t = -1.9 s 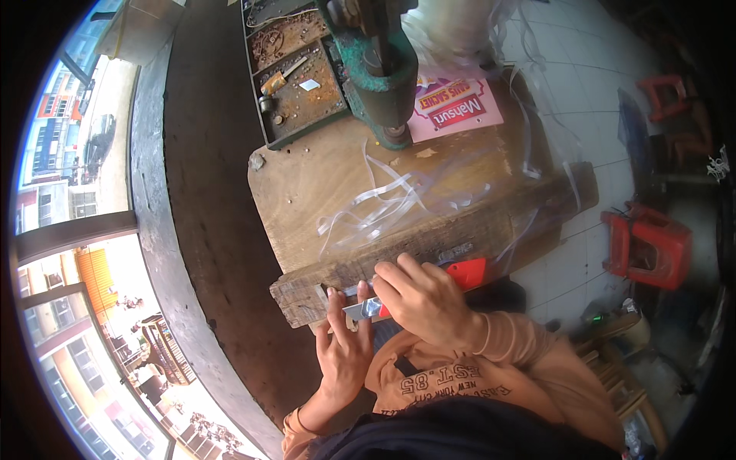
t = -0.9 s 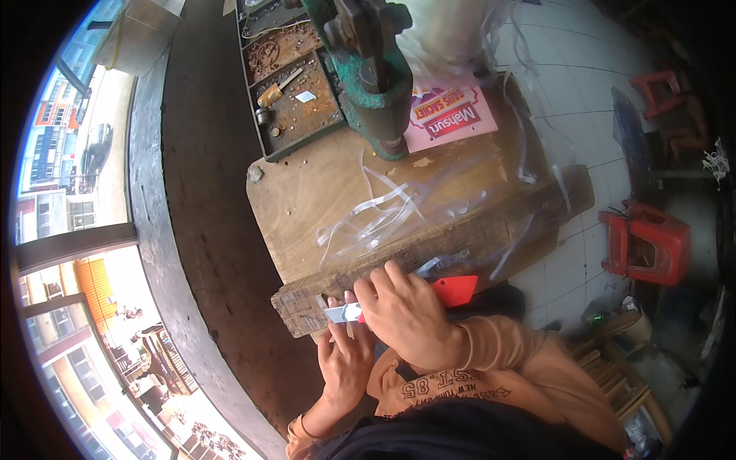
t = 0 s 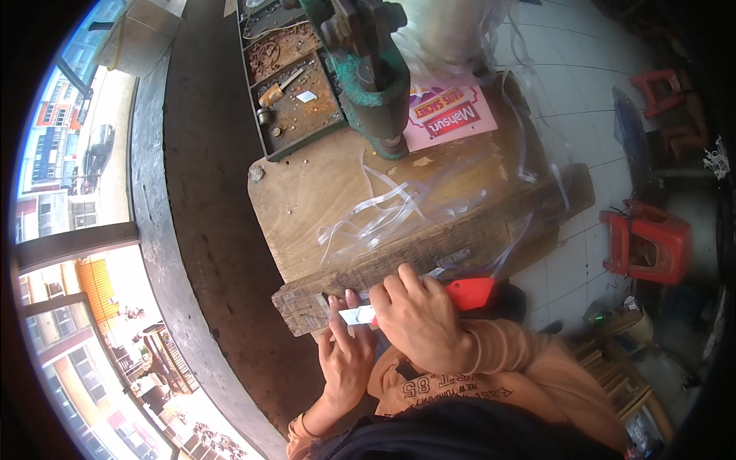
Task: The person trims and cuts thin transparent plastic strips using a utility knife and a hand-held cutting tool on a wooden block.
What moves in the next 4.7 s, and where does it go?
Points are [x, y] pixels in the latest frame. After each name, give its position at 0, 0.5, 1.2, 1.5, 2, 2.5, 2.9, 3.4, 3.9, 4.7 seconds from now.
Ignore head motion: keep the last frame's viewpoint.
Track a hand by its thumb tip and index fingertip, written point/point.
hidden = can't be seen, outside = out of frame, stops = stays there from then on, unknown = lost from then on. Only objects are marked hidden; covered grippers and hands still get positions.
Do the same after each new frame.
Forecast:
red utility knife: [417, 304] [426, 303] [557, 223] [552, 225] [552, 223] [554, 224] [552, 247] [539, 281] [536, 288] [528, 290]
long bundle of clear plastic strips: [435, 274] [374, 298] [442, 263] stops
left hand: [351, 325]/[343, 303] [352, 326]/[346, 300] [350, 323]/[344, 298] [350, 327]/[342, 297] [350, 326]/[343, 298] [350, 329]/[344, 297] [350, 325]/[344, 298] [349, 323]/[343, 300] [349, 325]/[343, 300] [345, 321]/[341, 281]
right hand: [385, 306]/[389, 302] [399, 302]/[402, 300] [532, 230]/[540, 222] [527, 230]/[537, 222] [526, 228]/[539, 221] [534, 219]/[540, 208] [531, 230]/[531, 222] [525, 258]/[488, 234] [530, 268]/[492, 239] [511, 276]/[488, 236]

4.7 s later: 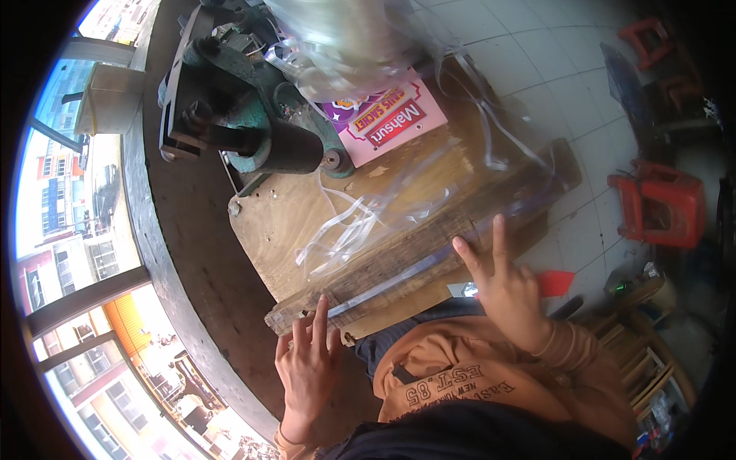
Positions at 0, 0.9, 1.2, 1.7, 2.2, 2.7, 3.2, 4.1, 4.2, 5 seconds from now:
red utility knife: [513, 286] [506, 287] [518, 278] [503, 265] stops
long bundle of clear plastic strips: [412, 269] [424, 264] [425, 262] stops
left hand: [332, 332]/[320, 297] [470, 243]/[487, 234] [468, 247]/[492, 235] [467, 248]/[495, 232] [468, 249]/[496, 230] [468, 250]/[497, 231] [472, 243]/[501, 226] [470, 246]/[501, 228] stops
right hand: [496, 271]/[460, 236] [492, 276]/[464, 240] [515, 282]/[520, 256] [494, 282]/[502, 250] [489, 277]/[500, 252] [489, 272]/[500, 253] [491, 265]/[501, 251] stops

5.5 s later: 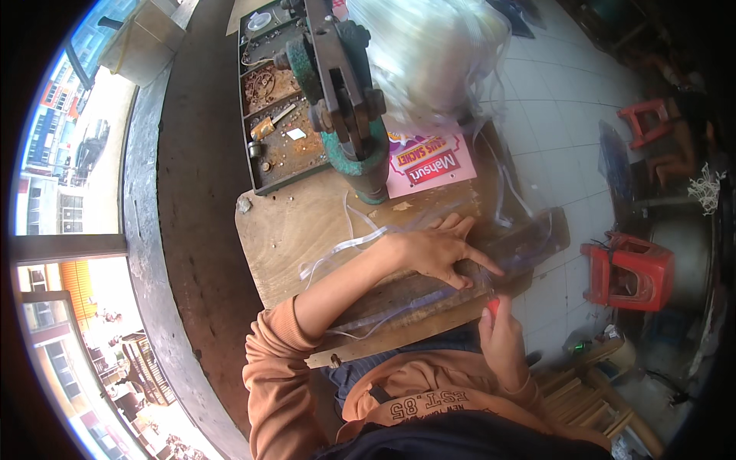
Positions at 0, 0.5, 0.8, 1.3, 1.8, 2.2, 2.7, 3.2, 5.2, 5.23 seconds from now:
red utility knife: [493, 307] [490, 307] [491, 306] [489, 306] [487, 301] [488, 312] [524, 259] [517, 264] [481, 319] [482, 320]
long bundle of clear plastic strips: [428, 299] [429, 299] [429, 299] [427, 300] [426, 297] [426, 299] [515, 249] [484, 269] [446, 314] [446, 314]
short bunch of clear plastic strips: hidden hidden hidden hidden hidden hidden [413, 293] [361, 315] [376, 255] [376, 255]
left hand: [466, 292]/[496, 276] [465, 293]/[497, 276] [466, 294]/[496, 276] [467, 294]/[497, 276] [462, 291]/[496, 273] [461, 293]/[495, 276] [463, 275]/[508, 259] [421, 316]/[436, 284] [433, 320]/[425, 293] [433, 320]/[425, 293]
right hand: [483, 310]/[493, 297] [480, 311]/[489, 300] [481, 310]/[490, 298] [479, 313]/[490, 306] [477, 310]/[487, 303] [479, 319]/[489, 313] [514, 259]/[525, 240] [508, 258]/[519, 251] [455, 314]/[456, 311] [457, 314]/[457, 310]

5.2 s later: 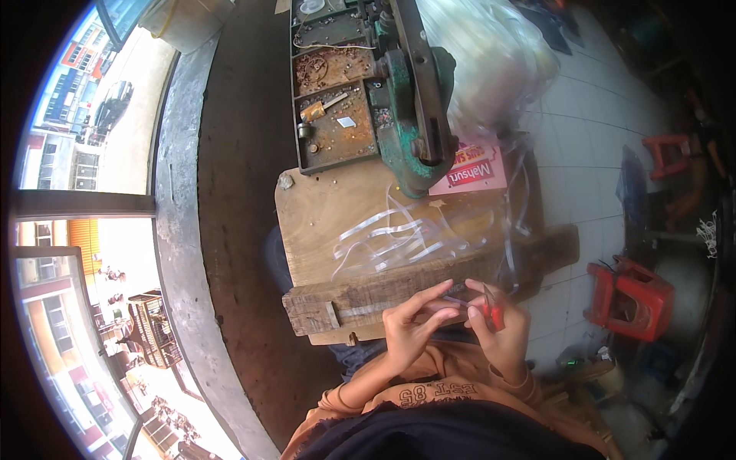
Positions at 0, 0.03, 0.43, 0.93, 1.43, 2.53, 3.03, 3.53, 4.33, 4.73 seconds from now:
red utility knife: [493, 314] [494, 315] [496, 319] [512, 325] [485, 340] [465, 322] [505, 322] [554, 274] [655, 36] [699, 265]
long bundle of clear plastic strips: [463, 306] [463, 306] [462, 308] [478, 311] [453, 324] [443, 309] [410, 323] [387, 316] [354, 323] [407, 392]
left hand: [451, 310]/[447, 284] [451, 310]/[447, 285] [447, 305]/[449, 285] [450, 309]/[456, 299] [438, 311]/[441, 298] [420, 318]/[428, 307] [319, 319]/[326, 318] [225, 343]/[224, 337] [198, 400]/[189, 398] [281, 354]/[274, 348]
right hand: [472, 307]/[472, 304] [473, 307]/[474, 304] [474, 309]/[475, 304] [488, 307]/[495, 315] [460, 323]/[470, 328] [445, 314]/[447, 294] [490, 324]/[492, 310] [554, 253]/[555, 239] unknown

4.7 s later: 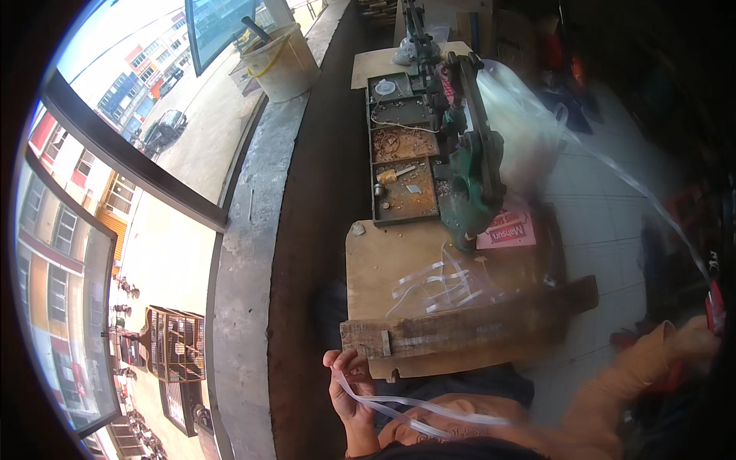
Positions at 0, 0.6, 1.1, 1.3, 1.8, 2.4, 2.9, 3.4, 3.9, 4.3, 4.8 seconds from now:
red utility knife: [694, 259] hidden [505, 383] [499, 374] [499, 356] [486, 361] [437, 355] [415, 353] [413, 352] [414, 354] [506, 335]
long bundle of clear plastic strips: [449, 414] [481, 397] [473, 378] [477, 373] [466, 365] [459, 346] [407, 352] [390, 356] [393, 358] [392, 358] [442, 350]
left hand: [331, 370]/[323, 365] [403, 378]/[404, 381] [453, 386]/[456, 379] [462, 384]/[459, 374] [462, 374]/[454, 365] [451, 356]/[447, 346] [400, 360]/[396, 355] [367, 366]/[365, 361] [415, 383]/[409, 377] [418, 391]/[410, 368] [410, 379]/[405, 365]

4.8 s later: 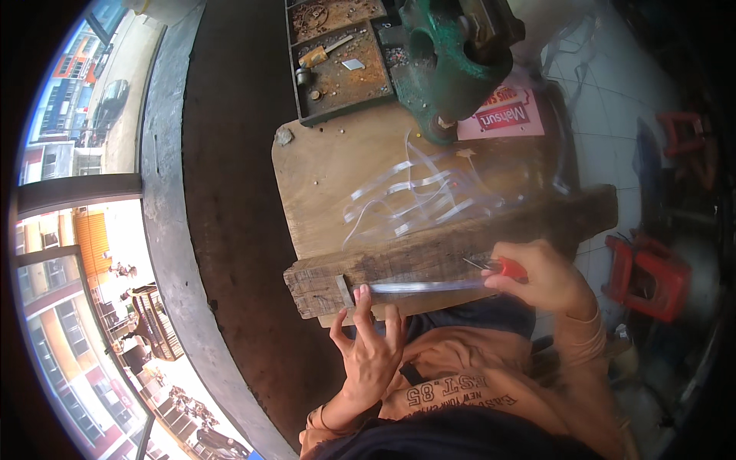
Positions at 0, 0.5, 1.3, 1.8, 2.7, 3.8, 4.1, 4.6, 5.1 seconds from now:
red utility knife: [513, 270] [604, 221] [579, 236] [559, 283] [555, 290] [552, 283] [542, 272] stops
long bundle of clear plastic strips: [428, 286] [473, 265] [472, 259] [474, 260] [483, 251] [480, 255] stops
left hand: [393, 319]/[384, 306] [383, 319]/[394, 286] [379, 320]/[392, 288] [373, 321]/[403, 287] [403, 310]/[421, 272] [518, 254]/[548, 238] stops
right hand: [487, 284]/[498, 268] [586, 228]/[598, 220] [577, 236]/[579, 224] [562, 267]/[555, 236] [555, 280]/[536, 235] [540, 279]/[561, 259] [532, 274]/[542, 276] stops

